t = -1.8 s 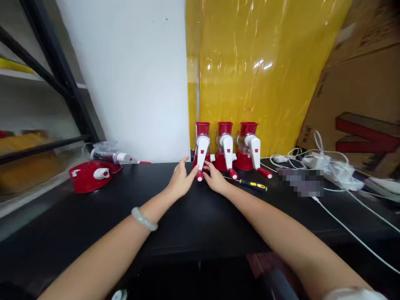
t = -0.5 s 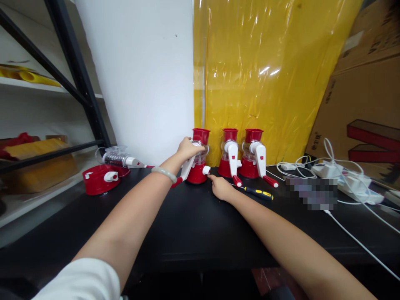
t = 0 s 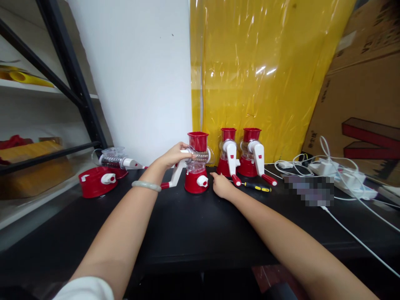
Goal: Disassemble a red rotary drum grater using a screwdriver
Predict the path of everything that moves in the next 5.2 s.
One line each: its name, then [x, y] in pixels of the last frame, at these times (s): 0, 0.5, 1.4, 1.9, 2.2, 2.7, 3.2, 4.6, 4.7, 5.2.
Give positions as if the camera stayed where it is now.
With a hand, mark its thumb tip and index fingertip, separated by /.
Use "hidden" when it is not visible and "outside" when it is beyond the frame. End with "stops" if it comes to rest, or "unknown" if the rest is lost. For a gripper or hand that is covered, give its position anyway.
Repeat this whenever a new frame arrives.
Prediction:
red food pusher: [198, 142] [199, 143] [201, 145] [201, 141] [194, 124] [164, 154] [170, 170] [174, 123] [178, 119] [203, 111]
left hand: [195, 157]/[189, 149] [189, 161]/[190, 151] [201, 138]/[202, 140] [199, 133]/[201, 136] [188, 120]/[191, 121] [167, 146]/[165, 149] [172, 167]/[172, 168] [171, 124]/[170, 123] [174, 122]/[174, 121] [204, 128]/[205, 128]

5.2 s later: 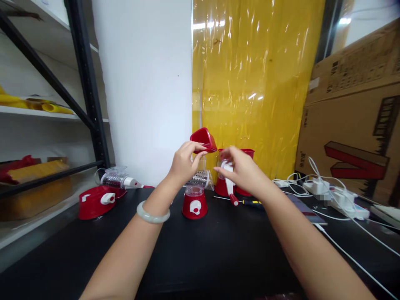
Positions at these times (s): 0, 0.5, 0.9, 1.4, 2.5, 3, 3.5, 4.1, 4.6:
red grater base: [195, 207] [195, 207] [183, 205] [175, 205] [175, 205] [175, 205] [180, 208] stops
clear plastic grater housing: [199, 178] [199, 178] [182, 172] [178, 174] [177, 175] [177, 174] [183, 175] stops
red food pusher: [204, 140] [224, 148] [208, 158] [200, 181] hidden [201, 184] stops
white crank handle with red grip: [175, 191] [173, 193] [159, 193] [154, 191] [154, 193] [154, 193] [160, 194] [161, 189] [163, 188]
perforated steel grater drum: [199, 179] [199, 179] [181, 176] [179, 177] [178, 177] [178, 177] [184, 179] stops
left hand: [205, 153]/[206, 152] [197, 178]/[185, 150] [176, 183]/[173, 171] [173, 185]/[168, 172] [173, 185]/[168, 173] [173, 185]/[168, 173] [178, 186]/[172, 174] [169, 178]/[171, 177] [167, 176]/[170, 179]
right hand: [215, 171]/[216, 159] [220, 158]/[220, 138] [204, 159]/[204, 153] [198, 180]/[200, 175] unknown

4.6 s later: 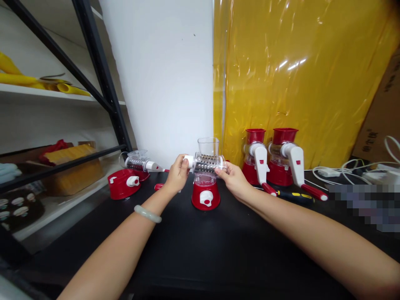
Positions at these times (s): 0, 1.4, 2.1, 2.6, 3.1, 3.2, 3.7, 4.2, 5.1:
red grater base: [206, 197] [206, 198] [207, 198] [209, 200] [226, 198] [231, 203] [219, 202] [208, 199] [208, 198]
clear plastic grater housing: [208, 160] [210, 160] [210, 160] [214, 162] [238, 160] [244, 164] [224, 162] [211, 160] [212, 162]
white crank handle with red grip: [184, 172] [185, 170] [184, 169] [186, 171] [150, 166] [166, 166] [181, 185] [175, 187] [183, 182]
perforated steel grater drum: [208, 163] [210, 165] [209, 165] [213, 167] [236, 166] [242, 169] [225, 169] [217, 167] [257, 208]
left hand: [187, 159]/[191, 162] [186, 160]/[191, 161] [187, 158]/[191, 161] [189, 159]/[194, 161] [150, 148]/[171, 152] [155, 144]/[167, 148] [185, 156]/[190, 176] [189, 165]/[191, 174] [192, 182]/[189, 181]
right hand: [213, 169]/[214, 170] [215, 170]/[217, 171] [214, 169]/[217, 171] [217, 171]/[220, 173] [241, 170]/[241, 169] [249, 170]/[248, 169] [228, 174]/[230, 172] [219, 171]/[221, 168] [268, 197]/[265, 203]

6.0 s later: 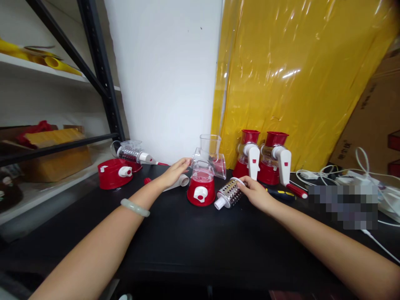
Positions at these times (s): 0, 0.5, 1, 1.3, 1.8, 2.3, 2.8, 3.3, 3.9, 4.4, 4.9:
left hand: [188, 160]/[193, 162] [206, 189]/[206, 173] unknown
right hand: [236, 184]/[236, 184] [234, 173]/[232, 165] [198, 146]/[206, 134] [198, 151]/[207, 133] [200, 153]/[207, 137] unknown

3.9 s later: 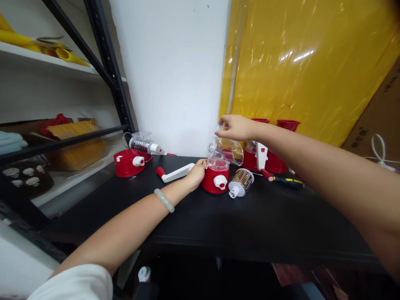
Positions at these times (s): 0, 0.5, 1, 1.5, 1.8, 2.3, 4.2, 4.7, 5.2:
red grater base: [216, 180] [215, 180] [215, 180] [216, 178] [203, 173] [204, 174] [203, 174] [185, 155] [185, 155]
clear plastic grater housing: [224, 149] [221, 149] [221, 149] [235, 137] [230, 149] [226, 165] stops
left hand: [210, 163]/[211, 162] [207, 165]/[210, 166] [205, 166]/[208, 166] [217, 167]/[208, 156] [206, 165]/[196, 151] [204, 163]/[198, 153] [199, 160]/[199, 157] [198, 158]/[197, 155] [187, 158]/[185, 153]
right hand: [215, 134]/[219, 127] [213, 135]/[217, 128] [213, 137]/[211, 127] [236, 122]/[230, 105] [231, 139]/[223, 123] [227, 157]/[214, 145] unknown

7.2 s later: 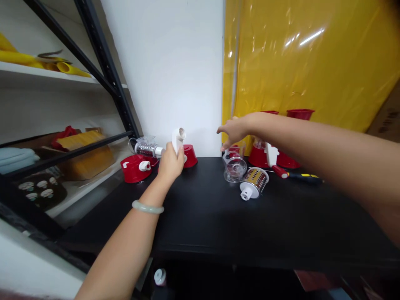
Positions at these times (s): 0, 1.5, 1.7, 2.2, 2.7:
perforated steel grater drum: [254, 182] [254, 182] [253, 185] [224, 170] [221, 162]

